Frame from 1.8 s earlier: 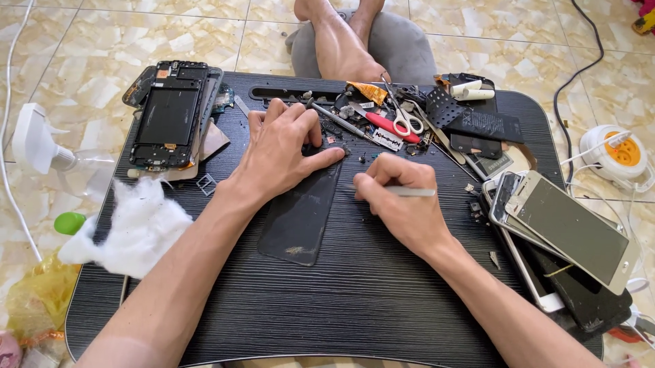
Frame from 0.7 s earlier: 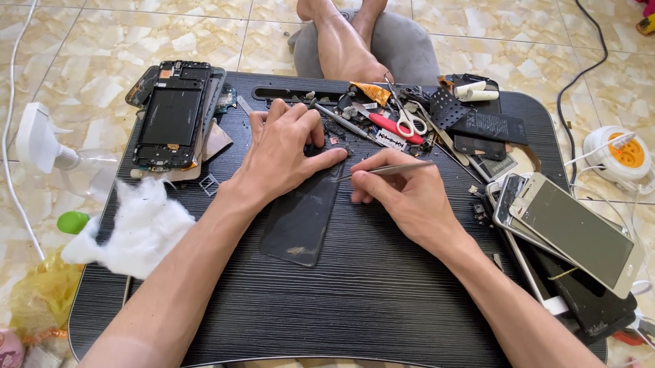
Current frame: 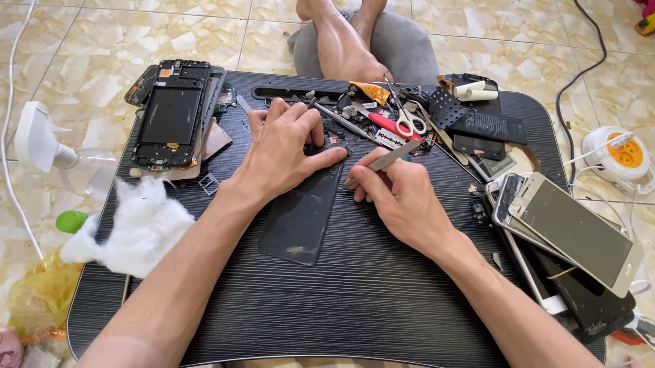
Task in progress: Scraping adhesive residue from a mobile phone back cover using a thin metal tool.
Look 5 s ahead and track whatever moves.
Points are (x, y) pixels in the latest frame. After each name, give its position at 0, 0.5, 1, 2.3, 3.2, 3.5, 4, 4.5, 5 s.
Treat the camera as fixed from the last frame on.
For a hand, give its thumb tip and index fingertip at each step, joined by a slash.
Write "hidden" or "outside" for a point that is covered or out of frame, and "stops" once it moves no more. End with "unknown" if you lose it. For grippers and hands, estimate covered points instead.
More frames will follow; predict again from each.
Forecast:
thin metal tool: (383, 163) (388, 161) (385, 165) (370, 189) (372, 189) (380, 189) (378, 203) (381, 204) (384, 189)
right hand: (356, 168)/(349, 180) (359, 165)/(350, 176) (357, 170)/(348, 185) (343, 195)/(340, 214) (345, 193)/(343, 207) (349, 195)/(350, 201) (346, 212)/(358, 213) (343, 214)/(359, 215) (352, 192)/(359, 196)

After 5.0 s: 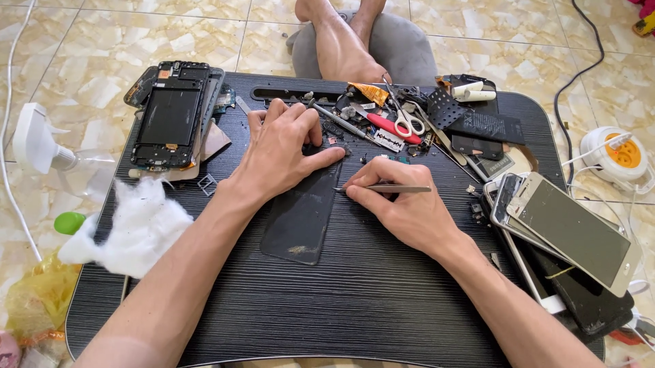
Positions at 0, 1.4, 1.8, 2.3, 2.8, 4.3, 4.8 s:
thin metal tool: (383, 189) (383, 187) (382, 192) (381, 201) (369, 220) (379, 196) (378, 204)
right hand: (350, 192)/(357, 196) (348, 192)/(358, 199) (343, 201)/(353, 207) (341, 210)/(352, 216) (331, 237)/(346, 239) (343, 212)/(356, 214) (340, 224)/(351, 223)

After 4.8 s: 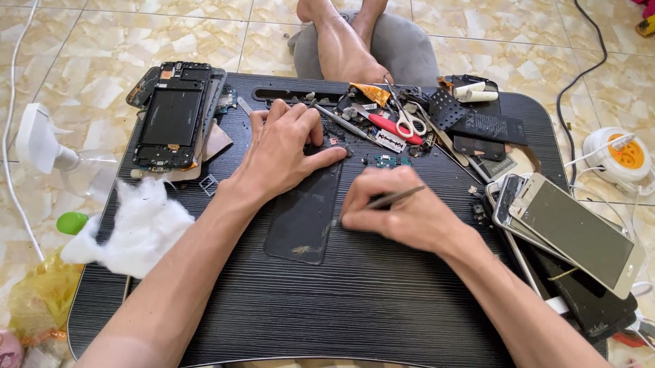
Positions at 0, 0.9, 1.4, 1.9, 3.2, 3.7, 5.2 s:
thin metal tool: (380, 203) (368, 216) (382, 196) (386, 176) (403, 171) (383, 177) (371, 209)
small gray wad: hidden hidden (348, 152) (348, 152) hidden (337, 175) (320, 215)
left hand: (346, 152)/(316, 144) (344, 151)/(316, 143) (343, 145)/(316, 144) (340, 142)/(314, 144) stops
right hand: (341, 223)/(353, 223) (326, 241)/(343, 239) (342, 211)/(356, 214) (354, 181)/(364, 187) (358, 174)/(361, 175) (354, 177)/(358, 182) (336, 212)/(346, 219)

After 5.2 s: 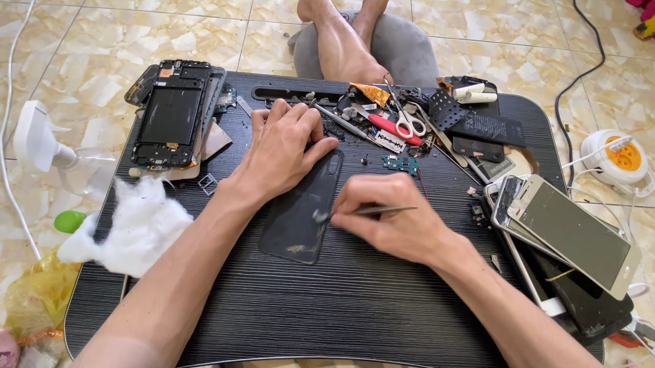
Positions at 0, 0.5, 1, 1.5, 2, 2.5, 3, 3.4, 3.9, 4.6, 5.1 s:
thin metal tool: (370, 211) (385, 166) (379, 183) (378, 171) (396, 170) (399, 169) (394, 173) (402, 169) (393, 179) (366, 206) (390, 170)
small gray wad: (319, 216) (343, 152) (334, 175) (341, 154) (364, 151) (356, 148) (354, 157) (357, 154) (346, 156) stops
left hand: (336, 141)/(315, 143) (336, 142)/(315, 144) (336, 142)/(317, 144) (337, 142)/(317, 144) (341, 144)/(318, 146) (343, 148)/(314, 147) (346, 152)/(313, 147) (343, 152)/(313, 146) (331, 139)/(318, 145) (329, 130)/(311, 141) (333, 136)/(314, 147)
right hand: (336, 213)/(346, 220) (356, 156)/(362, 160) (348, 175)/(354, 183) (355, 157)/(360, 166) (373, 158)/(380, 156) (371, 158)/(376, 152) (363, 162)/(369, 158) (375, 159)/(382, 154) (354, 170)/(361, 173) (333, 204)/(339, 208) (357, 169)/(362, 166)

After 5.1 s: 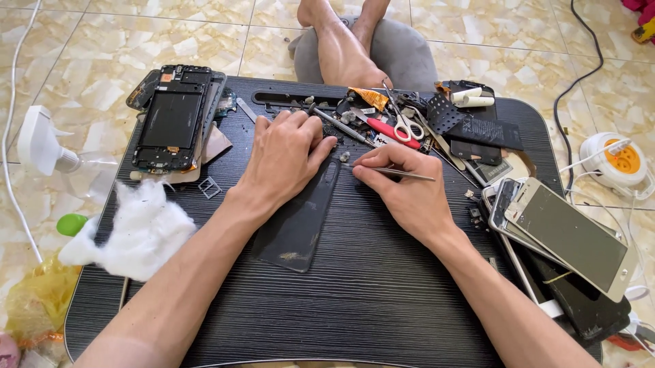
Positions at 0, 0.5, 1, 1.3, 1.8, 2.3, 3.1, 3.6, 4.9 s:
thin metal tool: (389, 172) (386, 170) (385, 179) (382, 180) (379, 185) (377, 198) (382, 183) (379, 196) (380, 205)
left hand: (333, 138)/(313, 149) (333, 138)/(314, 146) (332, 138)/(314, 146) (333, 140)/(314, 148) (334, 140)/(314, 147) (333, 140)/(314, 148) (335, 140)/(314, 148) (342, 148)/(317, 157) (341, 146)/(319, 158)
right hand: (357, 170)/(361, 167) (352, 170)/(356, 168) (349, 181)/(356, 181) (347, 179)/(356, 182) (348, 184)/(358, 187) (342, 198)/(355, 203) (350, 184)/(358, 187) (346, 197)/(358, 202) (343, 207)/(356, 213)

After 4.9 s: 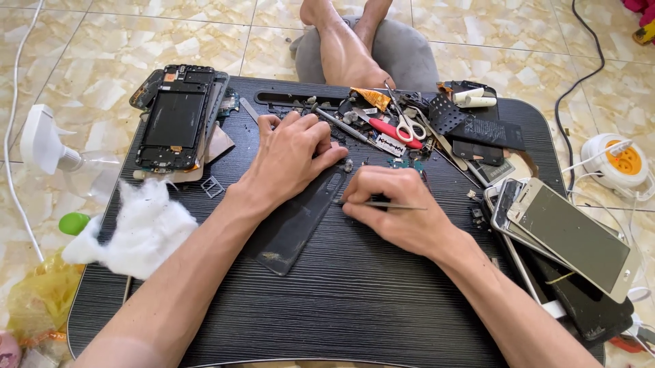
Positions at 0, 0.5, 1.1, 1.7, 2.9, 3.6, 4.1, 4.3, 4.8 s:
thin metal tool: (381, 204) (393, 187) (393, 188) (393, 188) (385, 198) (385, 194) (371, 212) (385, 201) (383, 201)
right hand: (344, 206)/(358, 213) (358, 185)/(372, 191) (359, 185)/(373, 192) (360, 185)/(370, 191) (353, 190)/(369, 205) (356, 189)/(370, 199) (340, 213)/(354, 219) (348, 196)/(362, 206) (348, 202)/(357, 206)

